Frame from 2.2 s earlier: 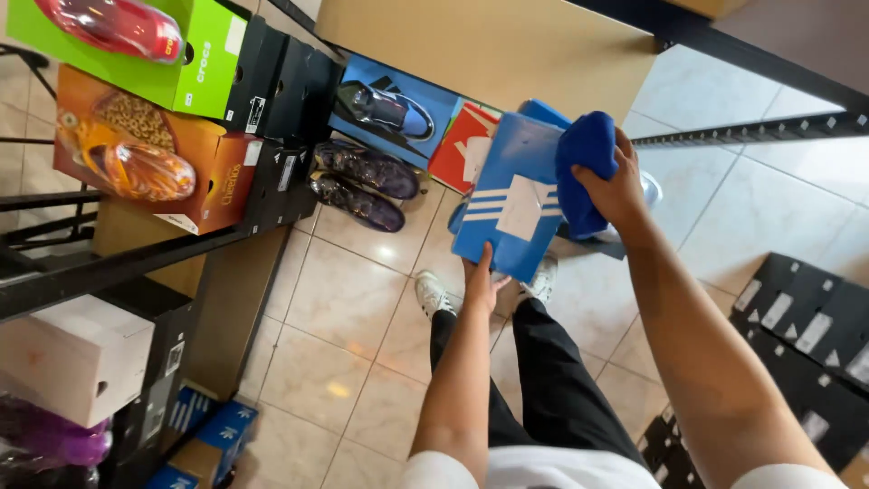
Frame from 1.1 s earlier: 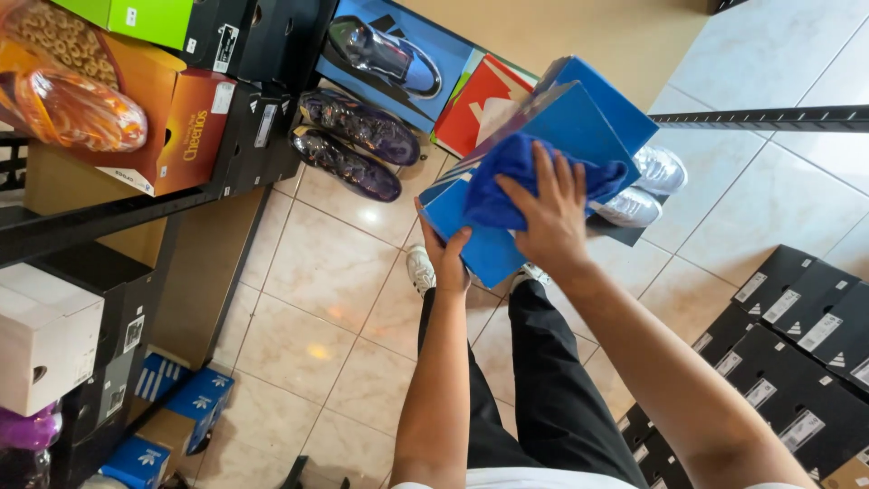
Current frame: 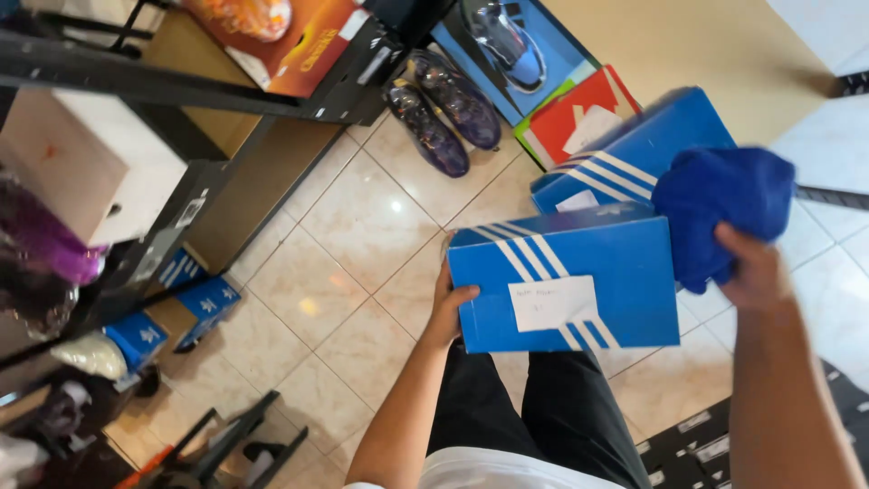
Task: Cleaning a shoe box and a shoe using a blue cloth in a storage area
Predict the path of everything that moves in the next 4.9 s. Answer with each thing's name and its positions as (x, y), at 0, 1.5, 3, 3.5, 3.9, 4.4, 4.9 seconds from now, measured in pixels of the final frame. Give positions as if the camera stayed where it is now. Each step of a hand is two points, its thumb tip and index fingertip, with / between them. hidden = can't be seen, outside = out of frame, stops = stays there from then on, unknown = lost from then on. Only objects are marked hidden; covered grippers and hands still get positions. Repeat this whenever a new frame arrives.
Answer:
blue Adidas shoe box with white note: (563, 281) outside outside outside outside (396, 476) outside
blue cleaning cloth: (720, 211) outside (783, 296) outside outside outside outside
left hand: (475, 287)/(455, 235) outside/(334, 478) outside/(375, 488) outside/(331, 477) outside outside/(394, 485) outside
right hand: (718, 227)/(707, 196) outside (742, 400)/(686, 307) outside/(705, 445) outside outside outside

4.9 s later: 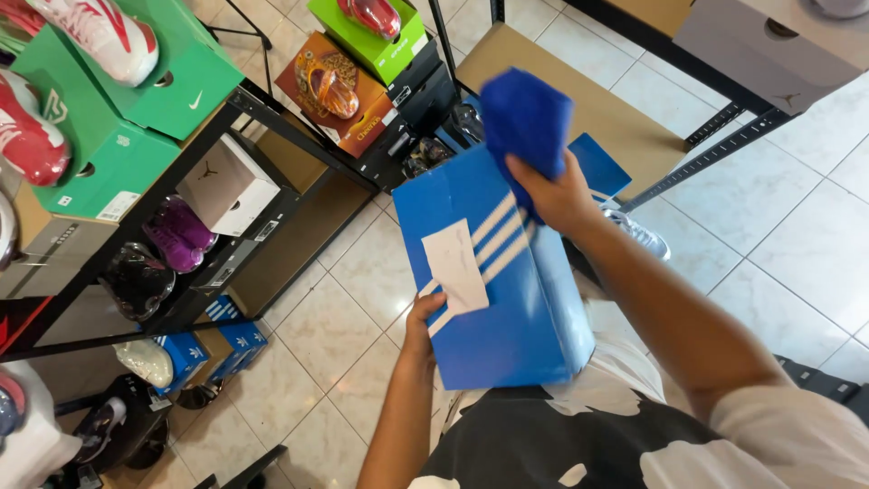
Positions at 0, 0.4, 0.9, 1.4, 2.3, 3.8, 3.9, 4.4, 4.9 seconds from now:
blue Adidas shoe box with white note: (492, 272) (455, 277) (441, 260) (453, 240) (466, 258) (519, 299) (513, 297) (469, 227) (464, 220)
blue cleaning cloth: (525, 129) (505, 236) (518, 249) (483, 178) (483, 112) (474, 159) (513, 142) (585, 250) (562, 228)
left hand: (450, 294)/(449, 267) (411, 304)/(426, 289) (407, 290)/(415, 267) (439, 270)/(396, 235) (431, 284)/(430, 254) (461, 294)/(487, 278) (459, 291)/(481, 278) (422, 245)/(451, 227) (437, 240)/(457, 229)
right hand: (497, 165)/(504, 147) (487, 278)/(490, 248) (515, 292)/(505, 257) (491, 209)/(473, 173) (484, 129)/(474, 105) (504, 172)/(491, 160) (545, 186)/(534, 180) (560, 280)/(566, 261) (555, 264)/(560, 261)

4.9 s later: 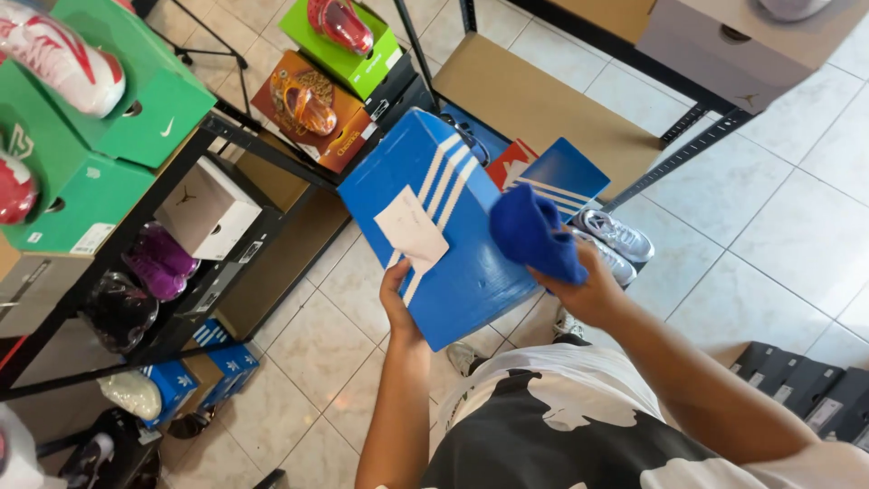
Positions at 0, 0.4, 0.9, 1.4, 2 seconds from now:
blue Adidas shoe box with white note: (437, 231) (455, 269) (457, 280) (466, 275) (490, 271)
blue cleaning cloth: (534, 234) (502, 185) (508, 188) (532, 178) (565, 158)
left hand: (411, 252)/(432, 239) (426, 295)/(426, 277) (427, 309)/(412, 276) (437, 301)/(419, 265) (461, 299)/(444, 256)
right hand: (529, 270)/(534, 266) (474, 221)/(491, 206) (471, 219)/(479, 217) (490, 198)/(499, 200) (525, 174)/(533, 175)

